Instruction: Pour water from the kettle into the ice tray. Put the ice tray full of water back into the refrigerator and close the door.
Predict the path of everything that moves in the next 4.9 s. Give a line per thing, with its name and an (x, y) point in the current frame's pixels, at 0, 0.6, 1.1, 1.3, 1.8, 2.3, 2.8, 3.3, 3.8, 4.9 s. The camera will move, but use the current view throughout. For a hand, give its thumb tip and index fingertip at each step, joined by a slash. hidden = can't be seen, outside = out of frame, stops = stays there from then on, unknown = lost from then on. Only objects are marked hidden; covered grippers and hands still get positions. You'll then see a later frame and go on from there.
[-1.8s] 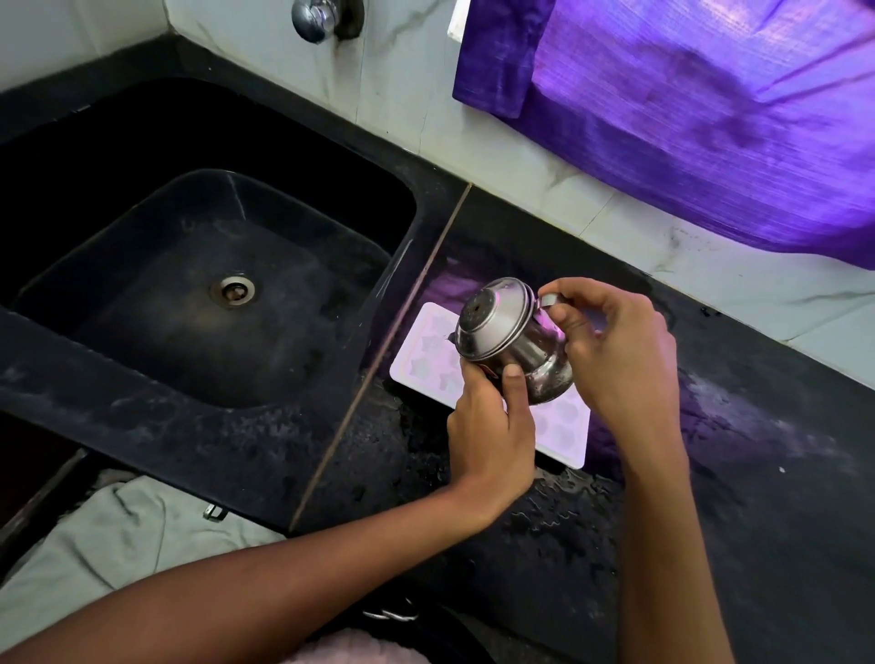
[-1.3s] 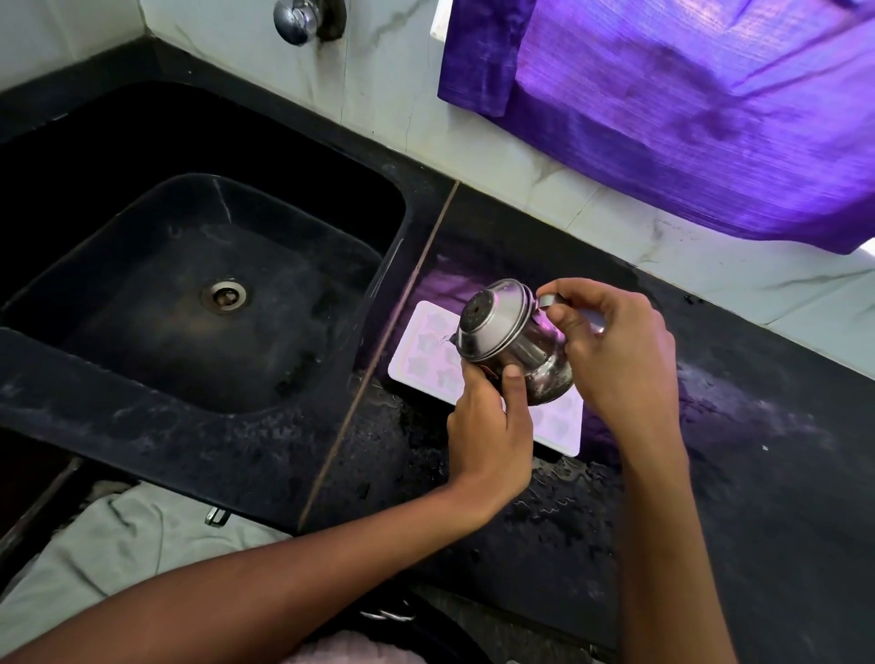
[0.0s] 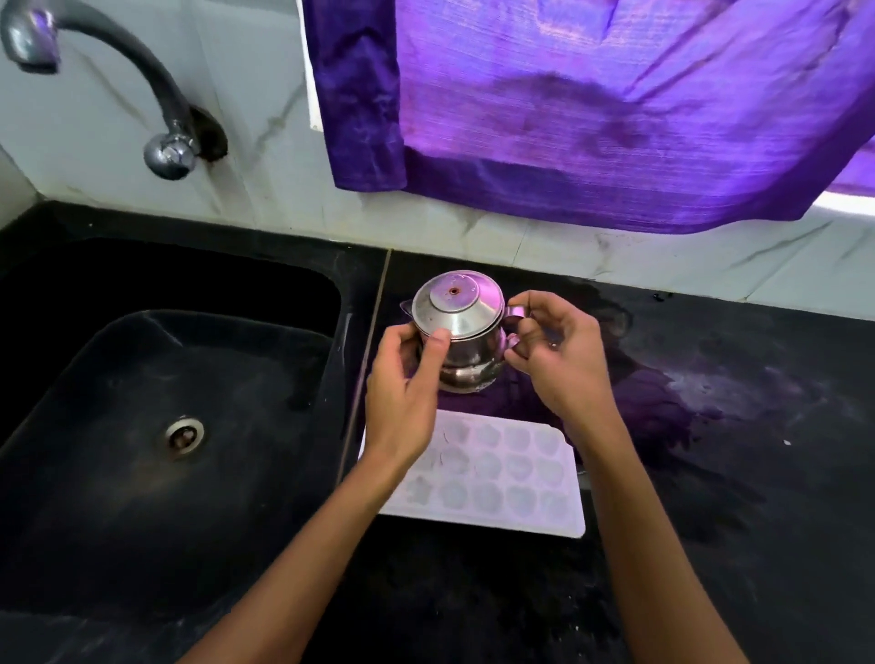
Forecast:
small steel kettle: (461, 330) (445, 285) (440, 288) (439, 292) (439, 292) (439, 292) (439, 292) (439, 292) hidden hidden
white ice tray: (472, 468) (472, 468) (472, 468) (472, 468) (472, 468) (468, 463) (459, 469) (318, 501) outside hidden
left hand: (446, 331)/(440, 327) (438, 293)/(410, 269) (432, 295)/(402, 274) (419, 303)/(393, 282) (349, 449)/(350, 419) (352, 479)/(359, 459) (337, 490)/(347, 467) (159, 597)/(162, 561) outside unknown
right hand: (522, 319)/(504, 307) (486, 293)/(477, 276) (480, 295)/(473, 278) (483, 302)/(479, 280) (587, 463)/(586, 441) (571, 492)/(561, 478) (567, 494)/(549, 478) (446, 473)/(427, 456) (32, 655)/outside unknown

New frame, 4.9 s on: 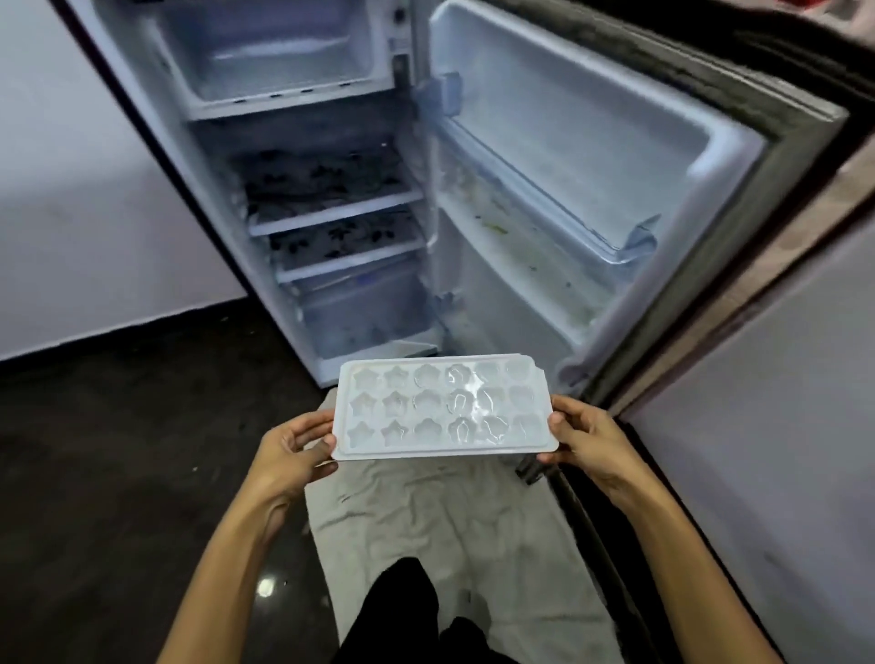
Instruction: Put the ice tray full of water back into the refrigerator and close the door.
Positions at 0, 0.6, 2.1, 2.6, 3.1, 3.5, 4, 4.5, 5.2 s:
white ice tray: (443, 407) (360, 328) (283, 70) (285, 68) (286, 63) stops
left hand: (334, 439)/(339, 415) (267, 374)/(267, 352) (212, 94)/(218, 77) (223, 84)/(222, 71) (222, 68)/(220, 72) (233, 90)/(213, 66) (275, 203)/(265, 181) (408, 256)/(407, 229) (601, 326)/(597, 288)
right hand: (545, 416)/(531, 401) (450, 319)/(437, 310) (347, 65)/(338, 65) (338, 55)/(335, 61) (344, 51)/(346, 62) (348, 75)/(356, 56) (374, 209)/(373, 185) (510, 299)/(516, 271) (715, 324)/(766, 279)

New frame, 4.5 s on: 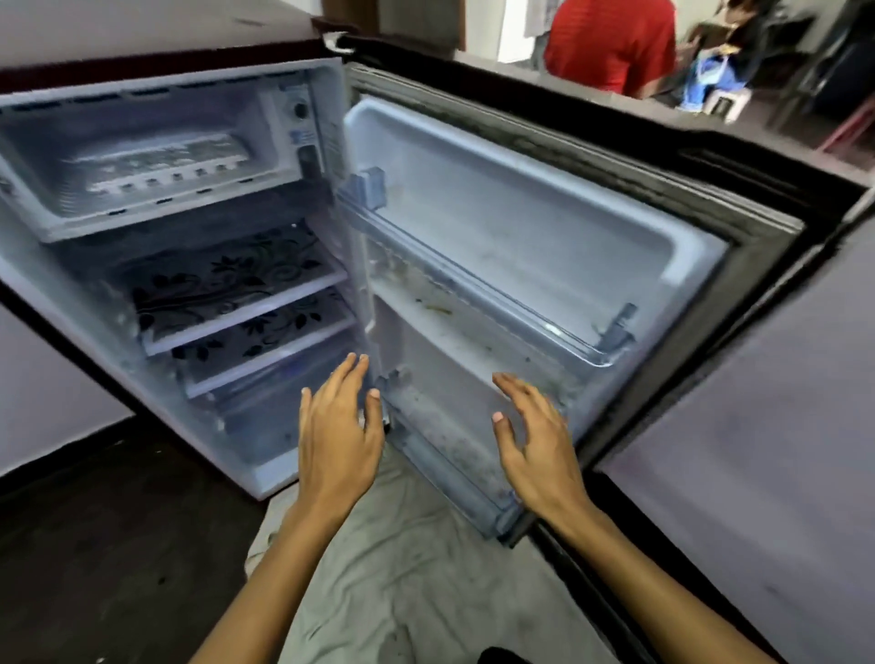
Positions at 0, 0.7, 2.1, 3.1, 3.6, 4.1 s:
maroon refrigerator door: (526, 301) (526, 301) (355, 334) (275, 275) (261, 252) (255, 248)
left hand: (373, 386)/(364, 351) (604, 433)/(587, 389) (389, 561)/(360, 514) (141, 446)/(134, 434) (78, 388)/(78, 383) (62, 373)/(70, 369)
right hand: (498, 413)/(493, 376) (702, 402)/(732, 350) (501, 479)/(508, 440) (101, 420)/(107, 382) (55, 350)/(40, 331) (45, 333)/(32, 316)

